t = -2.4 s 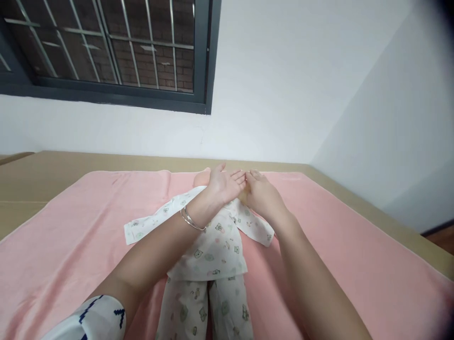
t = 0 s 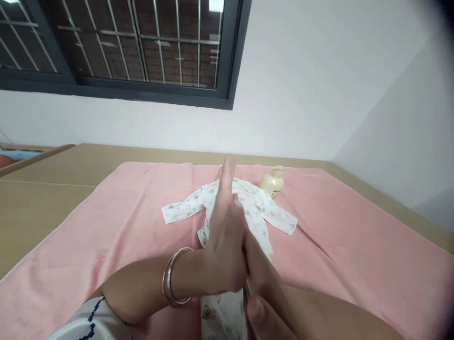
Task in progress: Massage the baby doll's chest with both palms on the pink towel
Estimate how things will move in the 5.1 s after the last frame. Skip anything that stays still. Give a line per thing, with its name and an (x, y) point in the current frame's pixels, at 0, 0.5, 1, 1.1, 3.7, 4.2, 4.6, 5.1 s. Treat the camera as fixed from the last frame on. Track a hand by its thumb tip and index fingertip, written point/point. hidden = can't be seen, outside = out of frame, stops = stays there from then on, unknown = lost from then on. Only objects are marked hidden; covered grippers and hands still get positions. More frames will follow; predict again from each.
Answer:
baby doll in white patterned pajamas: (248, 222) (248, 222) (235, 235) (236, 234) hidden (233, 230) (234, 231) (235, 233)

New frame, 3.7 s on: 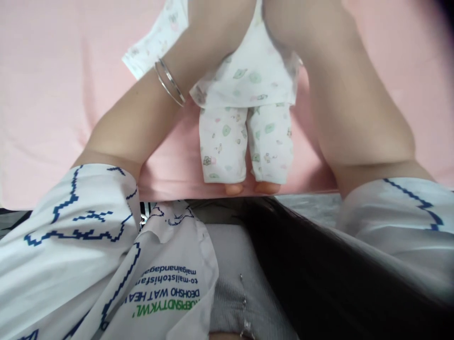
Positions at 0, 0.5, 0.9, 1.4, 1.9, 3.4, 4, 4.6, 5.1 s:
baby doll in white patterned pajamas: hidden (249, 69) (252, 69) (253, 75) stops

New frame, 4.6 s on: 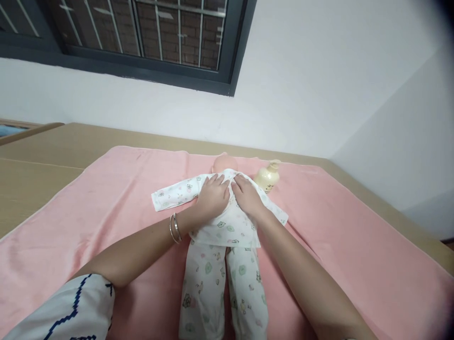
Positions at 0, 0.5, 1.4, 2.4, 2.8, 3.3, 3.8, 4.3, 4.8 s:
baby doll in white patterned pajamas: (224, 225) (224, 224) (222, 225) (222, 226) (222, 224) (221, 224) (225, 225) (226, 235) (226, 235)
left hand: (226, 187)/(229, 180) (223, 183)/(223, 174) (222, 183)/(222, 175) (224, 185)/(225, 179) (221, 181)/(220, 176) (218, 181)/(218, 177) (216, 181)/(218, 176) (238, 163)/(245, 160) (243, 150)/(257, 155)
right hand: (233, 181)/(228, 180) (232, 183)/(231, 174) (229, 187)/(228, 179) (229, 184)/(229, 176) (229, 184)/(227, 177) (230, 186)/(223, 175) (230, 187)/(224, 176) (238, 185)/(235, 171) (268, 170)/(261, 160)

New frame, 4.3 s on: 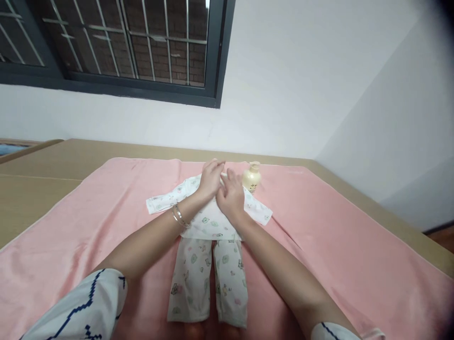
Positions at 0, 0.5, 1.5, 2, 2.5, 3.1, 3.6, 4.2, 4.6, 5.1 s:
left hand: (221, 165)/(228, 163) (226, 154)/(240, 158) (205, 159)/(231, 163) unknown
right hand: (223, 185)/(220, 173) (249, 170)/(244, 162) (202, 193)/(201, 164) (182, 228)/(188, 176) (163, 251)/(179, 187) (191, 220)/(174, 199) (210, 186)/(205, 180) (214, 183)/(213, 175) (209, 192)/(206, 181) (213, 189)/(215, 182)

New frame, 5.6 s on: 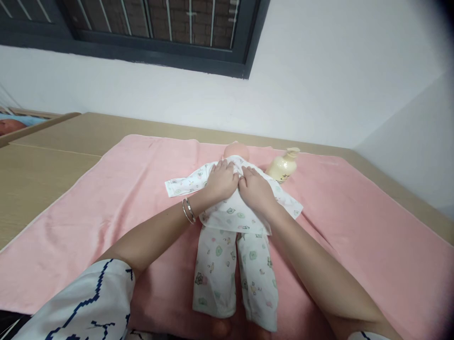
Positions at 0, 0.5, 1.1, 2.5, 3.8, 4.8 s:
left hand: (235, 172)/(232, 163) (238, 177)/(235, 171) (236, 172)/(232, 163) (242, 183)/(239, 169) (234, 170)/(234, 167) (237, 178)/(233, 179)

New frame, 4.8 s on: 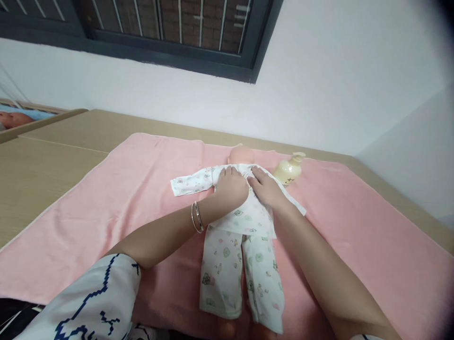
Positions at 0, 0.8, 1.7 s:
left hand: (243, 181)/(239, 181) (241, 175)/(238, 165) (243, 176)/(239, 174)
right hand: (249, 176)/(247, 168) (247, 174)/(247, 165) (250, 177)/(246, 180)

